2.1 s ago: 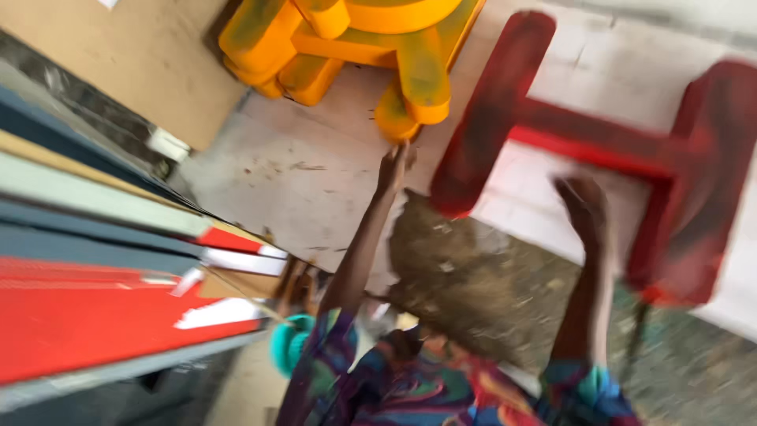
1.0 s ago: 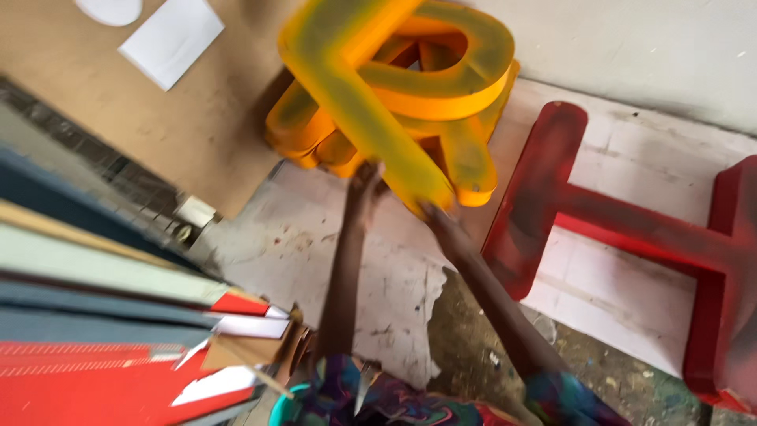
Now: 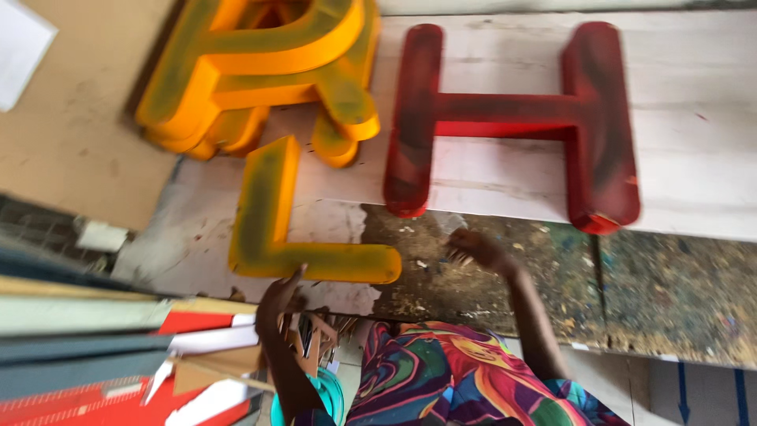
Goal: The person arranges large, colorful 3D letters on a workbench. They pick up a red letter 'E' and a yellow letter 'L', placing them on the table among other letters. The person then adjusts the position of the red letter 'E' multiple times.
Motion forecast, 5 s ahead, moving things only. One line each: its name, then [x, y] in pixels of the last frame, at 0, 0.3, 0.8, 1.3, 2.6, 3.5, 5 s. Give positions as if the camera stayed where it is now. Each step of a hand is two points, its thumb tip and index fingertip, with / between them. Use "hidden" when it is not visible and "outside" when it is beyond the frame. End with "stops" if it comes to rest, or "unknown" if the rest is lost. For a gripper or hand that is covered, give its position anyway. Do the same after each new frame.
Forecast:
red letter H: [506, 111] [506, 111] [493, 101] [495, 100] [192, 5] outside [187, 68]
left hand: [305, 267]/[297, 287] [365, 209]/[358, 238] [386, 175]/[388, 182] [382, 182]/[381, 177] [72, 85]/[90, 112] [130, 90]/[91, 93] [234, 245]/[239, 269]
right hand: [439, 243]/[440, 249] [633, 171]/[656, 187] [630, 166]/[613, 195] [635, 184]/[625, 176] [306, 54]/[313, 63] [300, 41]/[318, 60] [375, 298]/[379, 238]

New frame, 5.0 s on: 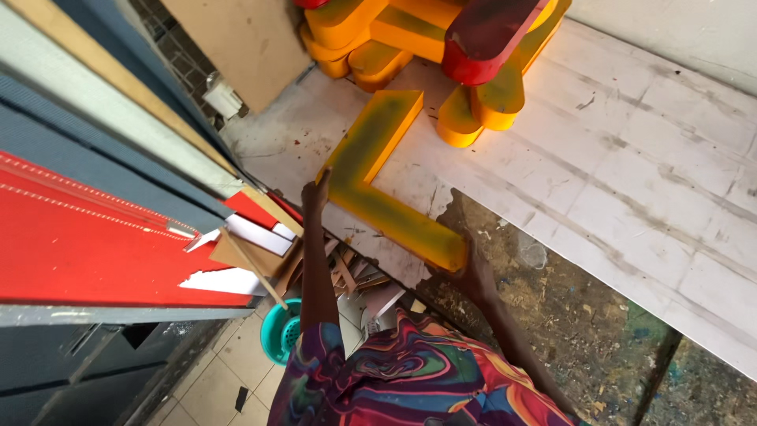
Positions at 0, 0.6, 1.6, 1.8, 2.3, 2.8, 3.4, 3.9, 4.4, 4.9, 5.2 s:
yellow letter L: [361, 187] [367, 191] [363, 245] [374, 248] [507, 260] [577, 242] [638, 269] [656, 200] [625, 144] [623, 103] [629, 127]
left hand: [339, 162]/[326, 185] [354, 165]/[326, 190] [325, 240]/[324, 231] [348, 251]/[344, 237] [476, 262]/[463, 261] [559, 260]/[547, 250] [575, 213]/[567, 206] [552, 220]/[553, 214] [568, 192]/[562, 186] [576, 144]/[560, 143] [583, 165]/[559, 166]
right hand: [429, 277]/[463, 227] [435, 279]/[466, 243] [481, 295]/[487, 276] [487, 323]/[491, 293] [689, 363]/[693, 383] [630, 281]/[675, 288] [699, 281]/[720, 272] [730, 171]/[738, 151] [662, 150]/[667, 135] [657, 94]/[651, 95] [670, 122]/[658, 122]

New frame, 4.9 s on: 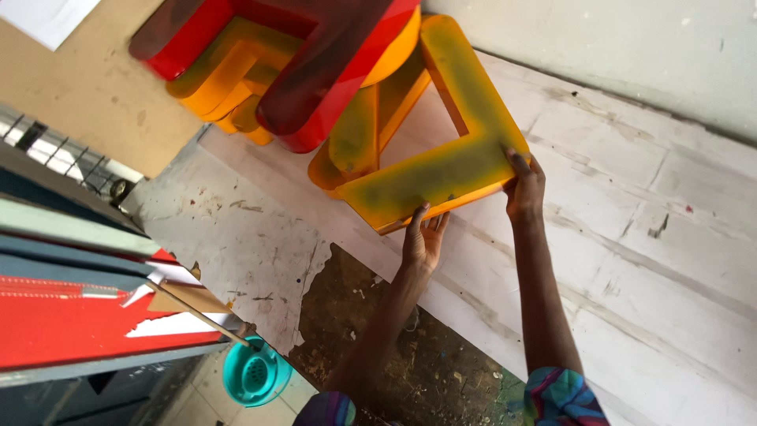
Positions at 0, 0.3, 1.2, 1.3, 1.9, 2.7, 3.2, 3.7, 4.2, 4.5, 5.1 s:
yellow letter L: [479, 154] [492, 179] [517, 196] [519, 193] [511, 165] stops
left hand: [428, 205]/[418, 201] [439, 226]/[422, 225] [423, 271]/[420, 259] [421, 262]/[420, 252] [413, 205]/[414, 221] outside/[488, 425] outside outside outside outside unknown
right hand: [508, 144]/[511, 142] [522, 176]/[522, 171] [565, 189]/[553, 183] [564, 184]/[554, 179] [551, 173]/[567, 167] outside/[506, 421] outside outside outside outside unknown

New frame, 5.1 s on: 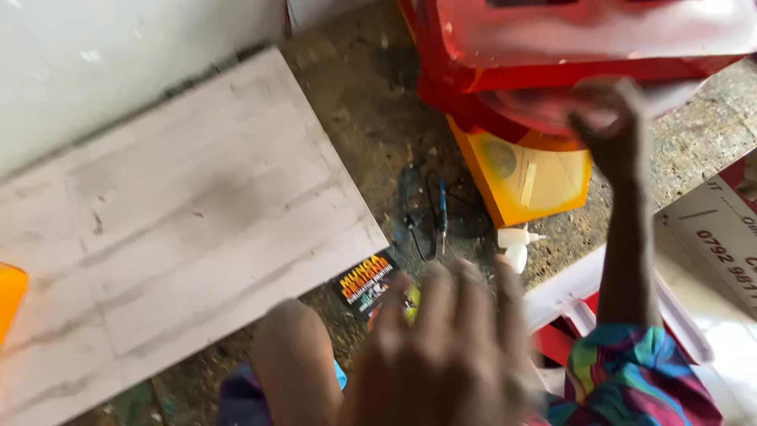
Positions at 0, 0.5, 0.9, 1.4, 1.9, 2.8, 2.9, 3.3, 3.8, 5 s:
red letter E: [591, 30] [591, 30] [591, 30] [601, 28] [613, 21] [549, 65] [505, 108] [310, 255] [186, 328] [134, 358]
white letter E tray with red rim: [574, 302] [574, 302] [574, 302] [574, 302] [574, 302] [574, 302] [574, 302] [574, 302] [574, 302] [564, 317]
left hand: [505, 293]/[502, 269] [596, 206]/[598, 166] [530, 230]/[549, 198] [487, 64]/[472, 81] [483, 58]/[446, 78] [383, 135]/[374, 113] [340, 186]/[336, 159] [170, 324]/[163, 298] [29, 346]/[50, 342] [549, 368]/[535, 344]
right hand: [571, 124]/[582, 93] [536, 169]/[532, 130] [555, 163]/[557, 148] outside/[748, 31] outside [745, 34]/[750, 40] unknown

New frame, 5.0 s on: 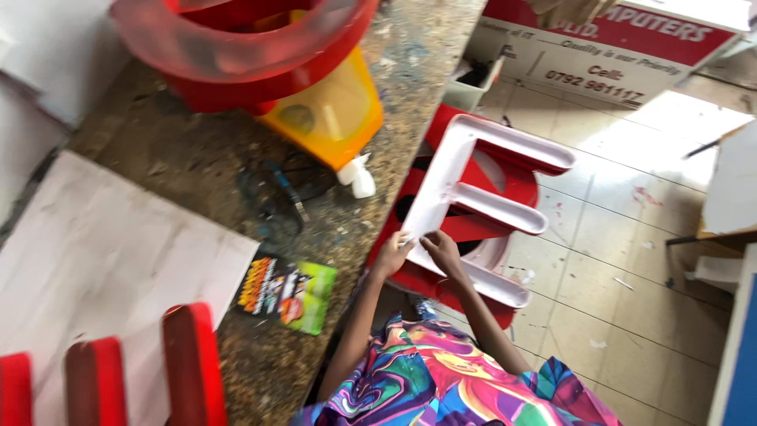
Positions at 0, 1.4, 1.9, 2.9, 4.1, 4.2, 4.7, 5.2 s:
red letter E: [97, 396] [97, 396] [97, 396] outside [62, 396] [74, 365] [107, 318] [107, 314]
white letter E tray with red rim: [461, 198] [430, 163] [154, 267] [70, 238] [95, 364] [95, 364] hidden hidden
left hand: [426, 237]/[416, 228] [365, 274]/[358, 267] [207, 368]/[211, 368] outside [122, 379]/[55, 360] [130, 354]/[67, 330] [155, 313]/[109, 282] [159, 314]/[116, 284]
right hand: [408, 234]/[413, 233] [384, 286]/[413, 279] [215, 370]/[235, 321] [129, 300]/[160, 270] [272, 230]/[253, 249] [283, 224]/[265, 237] [263, 252]/[279, 235] [265, 233]/[279, 226]

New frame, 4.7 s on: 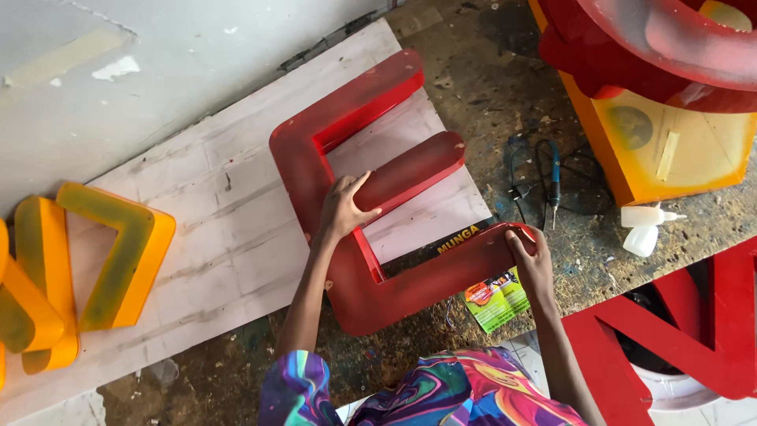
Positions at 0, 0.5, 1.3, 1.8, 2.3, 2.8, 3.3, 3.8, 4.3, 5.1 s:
left hand: [383, 216]/[374, 170] [382, 218]/[373, 172] [390, 218]/[377, 170] [346, 287]/[319, 286] [366, 305]/[355, 312] [354, 307]/[353, 308] [355, 307]/[354, 306] [360, 305]/[353, 305] [349, 300]/[351, 304] [367, 305]/[343, 294]
right hand: [500, 237]/[516, 228] [515, 221]/[523, 220] [521, 222]/[525, 213] [533, 228]/[533, 222] [439, 317]/[452, 296] [430, 303]/[426, 305] [418, 287]/[408, 282] [455, 314]/[451, 305] [498, 278]/[495, 269] [512, 245]/[518, 254]

